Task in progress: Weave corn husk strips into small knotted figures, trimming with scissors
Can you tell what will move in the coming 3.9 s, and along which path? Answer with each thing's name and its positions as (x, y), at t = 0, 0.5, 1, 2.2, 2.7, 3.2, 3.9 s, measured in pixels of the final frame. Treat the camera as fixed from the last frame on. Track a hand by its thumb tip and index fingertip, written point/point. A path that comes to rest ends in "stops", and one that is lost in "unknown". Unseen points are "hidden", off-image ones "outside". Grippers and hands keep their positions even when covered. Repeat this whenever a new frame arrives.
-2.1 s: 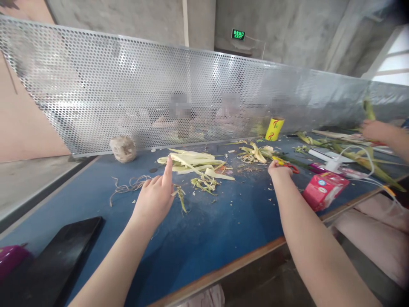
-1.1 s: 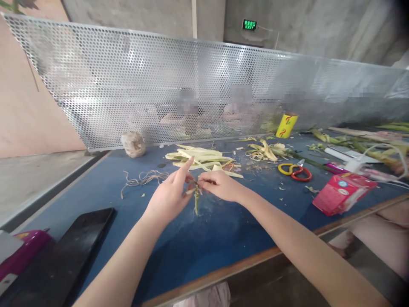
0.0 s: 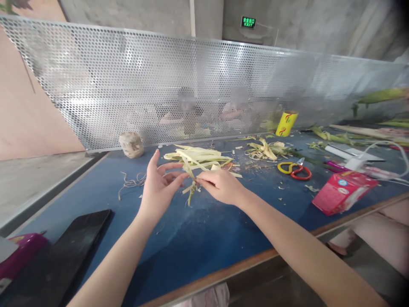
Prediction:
left hand: (186, 174)/(158, 150) (192, 179)/(167, 150) (191, 179)/(170, 153) (184, 185)/(174, 151) (185, 186)/(175, 150) (189, 178)/(163, 151) (183, 167)/(179, 161)
right hand: (199, 181)/(201, 189) (196, 186)/(198, 192) (195, 187)/(196, 192) (192, 191)/(201, 200) (193, 191)/(200, 199) (202, 173)/(201, 187) (195, 180)/(198, 184)

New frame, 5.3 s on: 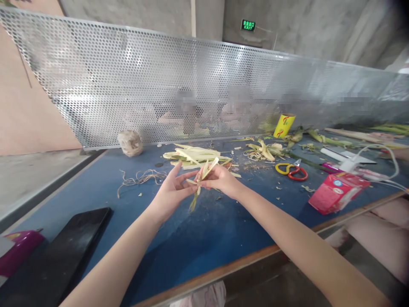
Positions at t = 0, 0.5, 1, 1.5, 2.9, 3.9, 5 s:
left hand: (199, 186)/(183, 159) (201, 188)/(183, 159) (202, 190)/(185, 163) (201, 187)/(185, 163) (194, 178)/(181, 163) (197, 181)/(184, 166) (193, 178)/(173, 159)
right hand: (198, 185)/(198, 180) (200, 188)/(198, 180) (199, 186)/(197, 181) (200, 185)/(196, 179) (206, 164)/(196, 171) (200, 176)/(197, 177) (201, 171)/(204, 174)

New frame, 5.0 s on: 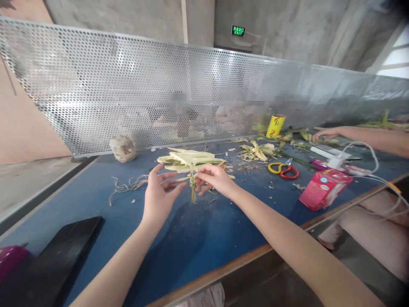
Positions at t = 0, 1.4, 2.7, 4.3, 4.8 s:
scissors with red and yellow handles: (284, 170) (284, 170) (284, 170) hidden (270, 147)
left hand: (185, 182)/(165, 164) (188, 186)/(180, 164) (194, 185)/(177, 167) (191, 186)/(178, 169) (190, 185)/(179, 170)

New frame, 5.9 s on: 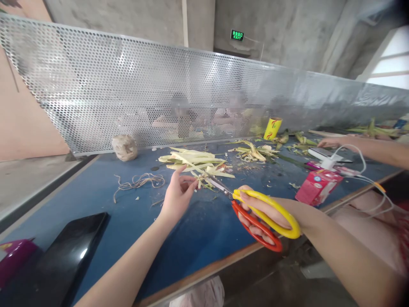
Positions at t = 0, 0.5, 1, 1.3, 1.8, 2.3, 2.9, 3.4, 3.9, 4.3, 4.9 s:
scissors with red and yellow handles: (252, 211) (251, 210) (250, 209) (262, 204) (285, 185) (268, 161) (300, 167) (290, 173) stops
small knotted corn husk figure: (201, 178) (202, 178) (205, 179) (212, 173) (233, 161) (232, 170) (210, 188) (203, 187) stops
short corn husk offcut: hidden hidden hidden hidden (244, 183) (244, 183) (244, 183) (244, 183) (242, 176) (235, 173) hidden
left hand: (198, 181)/(188, 167) (200, 182)/(190, 168) (203, 183)/(194, 166) (208, 177)/(201, 159) (237, 160)/(233, 145) (232, 174)/(224, 158) (211, 189)/(200, 173) (201, 187)/(193, 172) (198, 188)/(191, 173) (199, 191)/(192, 174) (199, 192)/(193, 175)
right hand: (236, 191)/(243, 212) (233, 196)/(243, 207) (234, 191)/(243, 211) (242, 188)/(254, 209) (274, 171)/(276, 187) (269, 164)/(277, 159) (281, 161)/(289, 159) unknown

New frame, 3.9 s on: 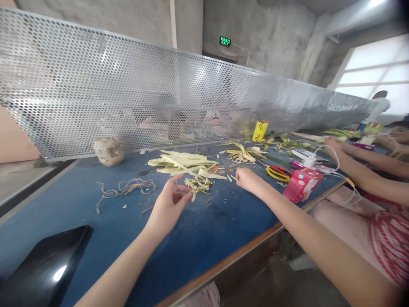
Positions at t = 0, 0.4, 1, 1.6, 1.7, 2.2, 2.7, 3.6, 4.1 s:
scissors with red and yellow handles: (278, 173) (278, 173) (278, 173) (278, 173) (278, 173) (278, 173) (278, 173) (280, 176) (272, 156)
right hand: (239, 182)/(236, 182) (226, 176)/(227, 174) (217, 179)/(216, 177) (219, 177)/(219, 177) (219, 178)/(219, 178) (225, 179)/(221, 179) (245, 162)/(242, 158) (266, 169)/(266, 170) (276, 157)/(274, 153)

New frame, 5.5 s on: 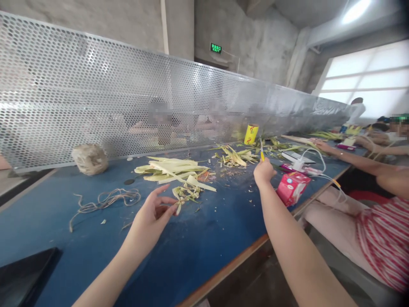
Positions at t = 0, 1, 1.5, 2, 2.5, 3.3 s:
scissors with red and yellow handles: (263, 157) (251, 161) (247, 163) (245, 155) (240, 152) hidden

